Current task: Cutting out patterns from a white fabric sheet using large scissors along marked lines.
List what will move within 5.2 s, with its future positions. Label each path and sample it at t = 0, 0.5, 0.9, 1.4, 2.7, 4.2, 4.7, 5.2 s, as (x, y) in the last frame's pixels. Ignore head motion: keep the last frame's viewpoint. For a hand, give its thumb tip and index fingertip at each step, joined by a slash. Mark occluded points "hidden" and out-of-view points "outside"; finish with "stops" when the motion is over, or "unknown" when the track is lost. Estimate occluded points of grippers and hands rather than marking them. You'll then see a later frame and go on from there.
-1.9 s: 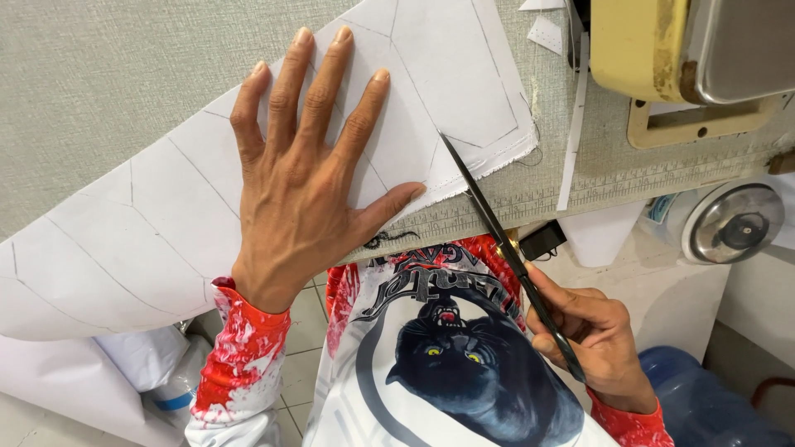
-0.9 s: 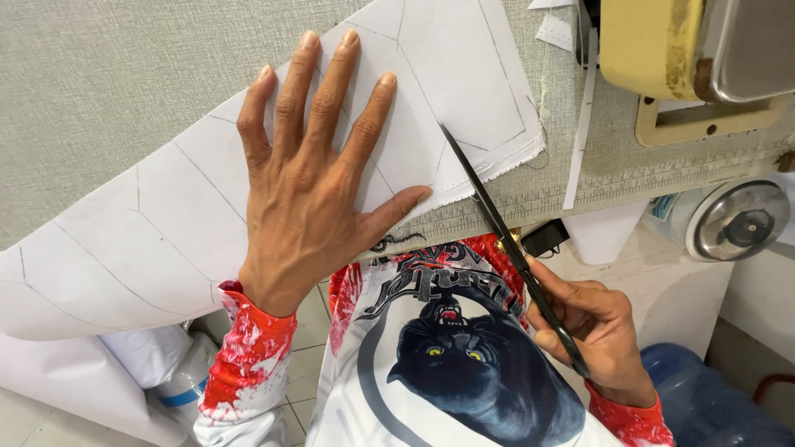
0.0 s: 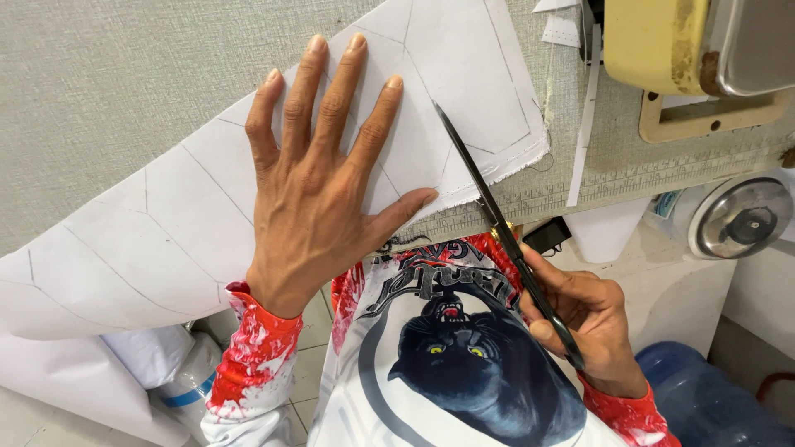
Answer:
large black scissors: (503, 231) (497, 225) (494, 217) (493, 216) (486, 195) (497, 166) (595, 185) (594, 181)
long marked white fabric strip: (231, 204) (229, 202) (229, 201) (231, 201) (236, 198) (203, 239) outside outside
left hand: (445, 187)/(396, 81) (443, 187)/(397, 82) (444, 192)/(399, 83) (444, 193)/(399, 84) (446, 196)/(404, 85) (438, 209)/(414, 87) (394, 195)/(388, 171) (316, 186)/(364, 201)
right hand: (528, 327)/(529, 252) (522, 325)/(524, 247) (517, 315)/(522, 241) (516, 317)/(518, 237) (505, 290)/(510, 212) (508, 272)/(523, 187) (582, 289)/(612, 207) (579, 283)/(620, 210)

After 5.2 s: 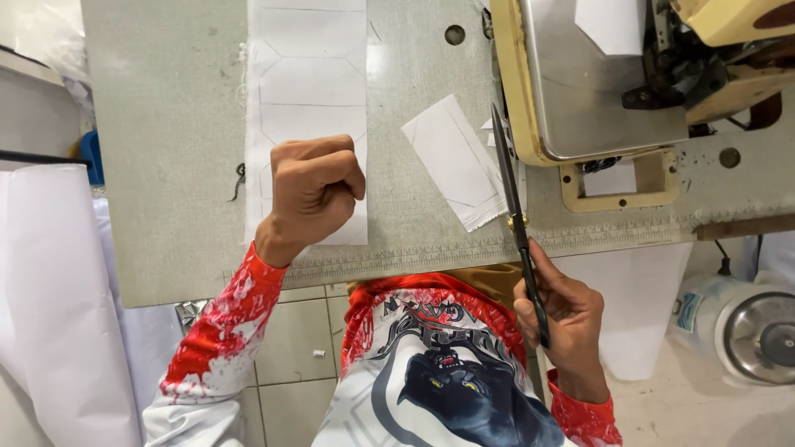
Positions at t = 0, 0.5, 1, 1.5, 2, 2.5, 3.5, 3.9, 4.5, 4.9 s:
large black scissors: (517, 222) (530, 238) (513, 232) (513, 236) (498, 189) (543, 221) (562, 250) stops
small white fabric pattern piece: (456, 163) (455, 174) (377, 109) (472, 210) (466, 265) (404, 166) (535, 122) (532, 113) stops
left hand: (332, 188)/(353, 194) (440, 176)/(421, 118) (380, 174)/(354, 135) (453, 261)/(438, 245) (438, 338)/(467, 283) (403, 180)/(394, 188) (557, 125)/(547, 89) (552, 114)/(541, 76) stops
right hand: (517, 300)/(537, 243) (521, 316)/(550, 257) (502, 323)/(523, 258) (499, 320)/(516, 249) (491, 283)/(522, 219) (534, 314)/(559, 246) (566, 361)/(579, 264) (568, 359)/(581, 256) stops

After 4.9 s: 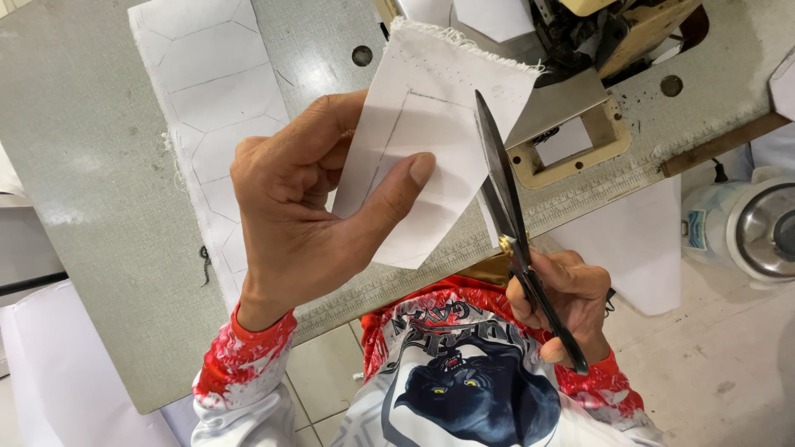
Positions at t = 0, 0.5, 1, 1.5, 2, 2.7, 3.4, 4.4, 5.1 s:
large black scissors: (513, 243) (513, 243) (514, 243) (514, 250) (514, 252) (512, 253) (511, 252) (512, 238) (501, 264)
small white fabric pattern piece: (430, 137) (430, 137) (431, 136) (435, 142) (435, 147) (431, 151) (428, 149) (416, 190) (330, 191)
left hand: (426, 159)/(402, 118) (427, 156)/(403, 120) (427, 158)/(403, 122) (431, 166)/(403, 130) (430, 170)/(402, 137) (428, 174)/(400, 131) (427, 173)/(402, 132) (433, 216)/(414, 187) (316, 160)/(327, 123)
right hand: (553, 358)/(534, 251) (548, 357)/(534, 250) (549, 357)/(534, 251) (539, 356)/(537, 258) (532, 354)/(535, 264) (522, 351)/(531, 265) (514, 346)/(530, 265) (511, 337)/(530, 251) (528, 359)/(522, 276)

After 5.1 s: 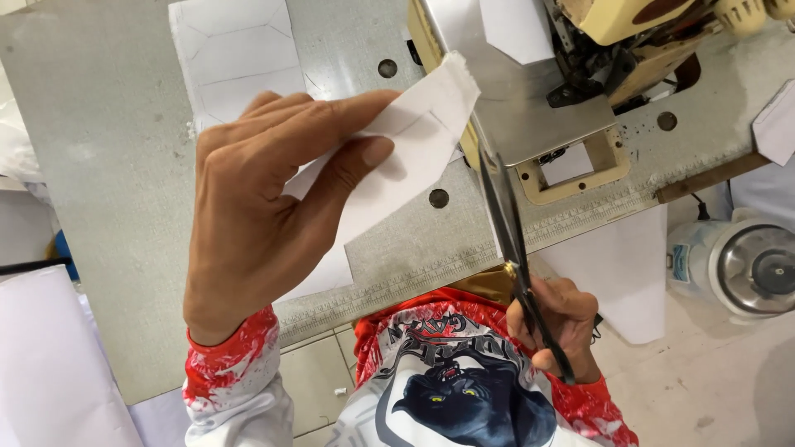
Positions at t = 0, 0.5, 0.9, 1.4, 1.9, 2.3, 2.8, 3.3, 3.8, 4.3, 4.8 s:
small white fabric pattern piece: (391, 168) (411, 182) (408, 178) (427, 192) (421, 186) (423, 188) (424, 187) (424, 191) stops
left hand: (384, 137)/(396, 106) (411, 146)/(405, 129) (414, 141)/(412, 122) (435, 154)/(436, 133) (425, 146)/(424, 132) (427, 149)/(428, 132) (429, 150)/(429, 134) (427, 156)/(427, 137) stops
right hand: (539, 360)/(535, 279) (532, 358)/(525, 273) (534, 359)/(525, 275) (539, 357)/(533, 271) (537, 356)/(532, 268) (537, 356)/(529, 268) (536, 354)/(530, 267) (529, 352)/(531, 271) (524, 352)/(528, 272) (523, 353)/(526, 273) (518, 349)/(524, 273)

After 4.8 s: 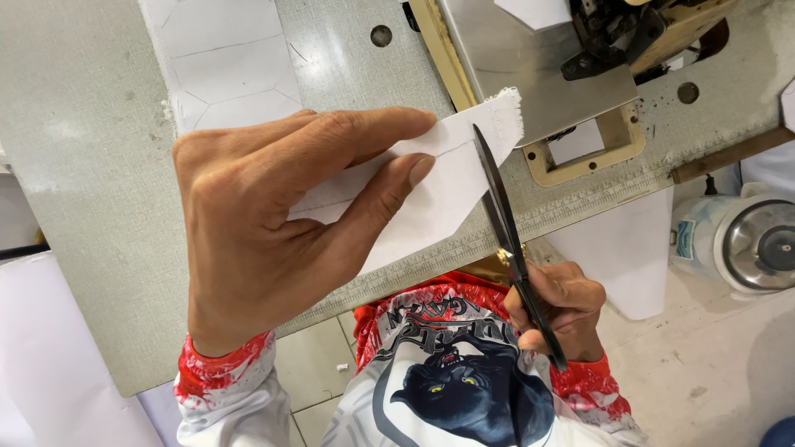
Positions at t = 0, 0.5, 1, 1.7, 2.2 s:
large black scissors: (512, 256) (509, 256) (512, 252) (557, 155) (754, 87)
small white fabric pattern piece: (416, 192) (411, 192) (421, 205) (463, 261) (496, 134)
left hand: (423, 150)/(424, 130) (423, 144)/(423, 127) (442, 165)/(444, 142) (478, 265)/(484, 214) (444, 129)/(350, 105)
right hand: (523, 344)/(531, 266) (516, 343)/(526, 266) (516, 342)/(529, 265) (498, 257)/(580, 192) (595, 206)/(734, 145)

